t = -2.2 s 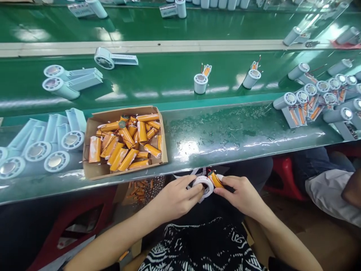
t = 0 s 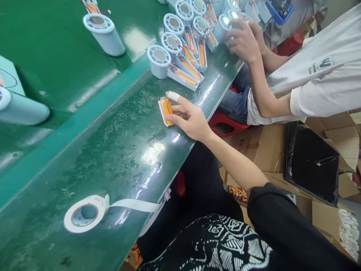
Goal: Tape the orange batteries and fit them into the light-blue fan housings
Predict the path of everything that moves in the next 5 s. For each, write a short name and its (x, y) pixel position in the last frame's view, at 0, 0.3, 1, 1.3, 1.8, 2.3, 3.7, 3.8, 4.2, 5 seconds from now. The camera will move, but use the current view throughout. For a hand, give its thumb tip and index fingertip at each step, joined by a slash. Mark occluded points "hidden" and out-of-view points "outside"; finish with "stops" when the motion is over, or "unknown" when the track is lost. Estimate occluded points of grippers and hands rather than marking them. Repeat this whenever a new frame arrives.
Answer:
white tape roll: (86, 214) (86, 214) (86, 214) (86, 214) (86, 214) (86, 214) outside outside outside (119, 235)
orange battery: (166, 111) (173, 111) (92, 114) (95, 125) hidden hidden outside stops
light-blue fan housing: (20, 107) outside (36, 157) (39, 152) (26, 146) outside outside stops
right hand: (163, 117)/(162, 93) (165, 117)/(167, 94) (51, 145)/(10, 121) (68, 154)/(45, 141) (30, 168)/(32, 146) (132, 198)/(132, 190) unknown

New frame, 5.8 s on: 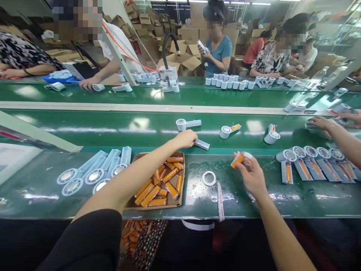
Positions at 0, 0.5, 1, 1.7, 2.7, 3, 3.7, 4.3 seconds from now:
white tape roll: (209, 178) (209, 178) (209, 178) (208, 178) (189, 248) (216, 256) (220, 235) (231, 220)
orange battery: (237, 160) (209, 139) (209, 141) (244, 137) stops
orange battery: hidden hidden hidden hidden (214, 185) (234, 220) (232, 235) (256, 221)
light-blue fan housing: (197, 142) (196, 141) (201, 139) (238, 140) stops
left hand: (192, 143)/(194, 144) (198, 137)/(199, 138) (203, 136)/(202, 134) (202, 184)/(203, 184) (182, 258)/(191, 256) (209, 263)/(219, 258) (218, 242)/(221, 238) (232, 228)/(235, 224)
right hand: (235, 163)/(238, 154) (208, 144)/(205, 137) (208, 146)/(207, 141) (208, 251)/(208, 246) (209, 190)/(213, 173) (231, 226)/(236, 219) (234, 246)/(236, 224) (250, 226)/(263, 218)

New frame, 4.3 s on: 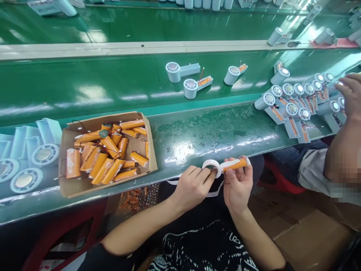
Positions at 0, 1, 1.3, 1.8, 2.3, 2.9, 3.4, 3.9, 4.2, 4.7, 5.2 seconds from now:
white tape roll: (211, 169) (205, 168) (213, 189) (190, 146) (190, 146) (190, 146) (190, 146) (190, 146) (190, 146) (192, 144) (188, 143)
orange battery: (235, 164) (227, 164) (280, 138) (245, 128) (240, 129) (187, 88) (190, 89) (193, 88) (195, 87) (206, 80) (206, 80)
light-blue fan housing: (180, 72) (180, 72) (180, 72) (180, 72) (190, 83) (187, 96) (190, 95) (189, 92) (191, 87) (196, 80) (196, 80)
left hand: (212, 175)/(215, 171) (203, 175)/(210, 169) (209, 186)/(213, 182) (195, 104)/(195, 101) (182, 88)/(185, 86) (186, 92)/(184, 92) (192, 88)/(189, 86) (196, 87)/(194, 85) (197, 86)/(193, 82) (189, 154)/(189, 147) (182, 149)/(183, 150)
right hand: (229, 169)/(241, 159) (221, 169)/(229, 160) (257, 140)/(269, 134) (238, 132)/(243, 121) (237, 135)/(241, 125) (192, 95)/(190, 85) (195, 95)/(194, 89) (193, 104)/(193, 95) (202, 98)/(202, 92) (201, 159)/(203, 162) (195, 187)/(199, 194)

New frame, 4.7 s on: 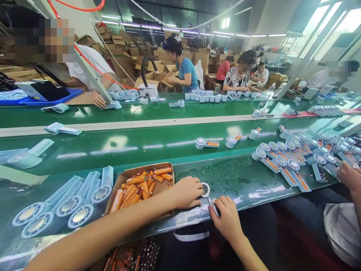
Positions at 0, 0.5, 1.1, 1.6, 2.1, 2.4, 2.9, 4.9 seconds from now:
white tape roll: (204, 190) (201, 189) (168, 246) (176, 239) (201, 237) (207, 242) (215, 232) (195, 190)
orange battery: hidden hidden (169, 199) (211, 198) (226, 236) (224, 250) (229, 237) hidden
light-blue fan housing: (31, 154) (31, 154) (31, 154) (31, 154) (31, 154) (31, 154) (31, 154) (93, 143)
left hand: (201, 199)/(201, 192) (196, 194)/(196, 195) (159, 257)/(167, 251) (168, 248)/(176, 243) (196, 245)/(201, 240) (202, 248)/(202, 246) (209, 240)/(205, 243) (101, 141)/(95, 138)
right hand: (212, 206)/(213, 208) (207, 237)/(211, 248) (158, 206)/(158, 202) (188, 201)/(185, 192) (214, 234)/(215, 231) (215, 244)/(225, 247) (218, 229)/(219, 232) unknown

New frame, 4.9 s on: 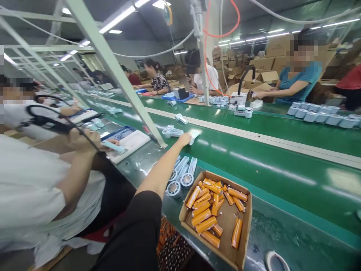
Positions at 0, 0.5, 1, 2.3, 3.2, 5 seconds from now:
white tape roll: (277, 263) (277, 263) (277, 263) (277, 263) (278, 254) outside
orange battery: hidden hidden (337, 243) (347, 226) stops
light-blue fan housing: (192, 136) (222, 157) (281, 199) (329, 218) stops

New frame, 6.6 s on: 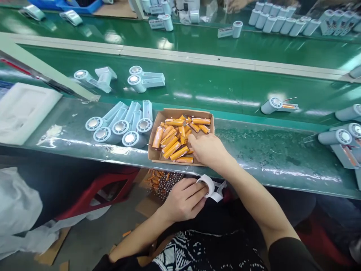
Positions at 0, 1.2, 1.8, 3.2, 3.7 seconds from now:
white tape roll: (205, 186) (240, 196) (244, 193) (231, 196) hidden
orange battery: (190, 138) (252, 200) (275, 190) (289, 168) (295, 162)
left hand: (203, 194)/(209, 190) (241, 206)/(242, 197) (244, 197)/(247, 195) (230, 201)/(233, 197) (180, 111)/(184, 104)
right hand: (196, 143)/(192, 140) (250, 200)/(244, 186) (276, 191)/(281, 182) (280, 167)/(293, 159) (291, 164)/(299, 157)

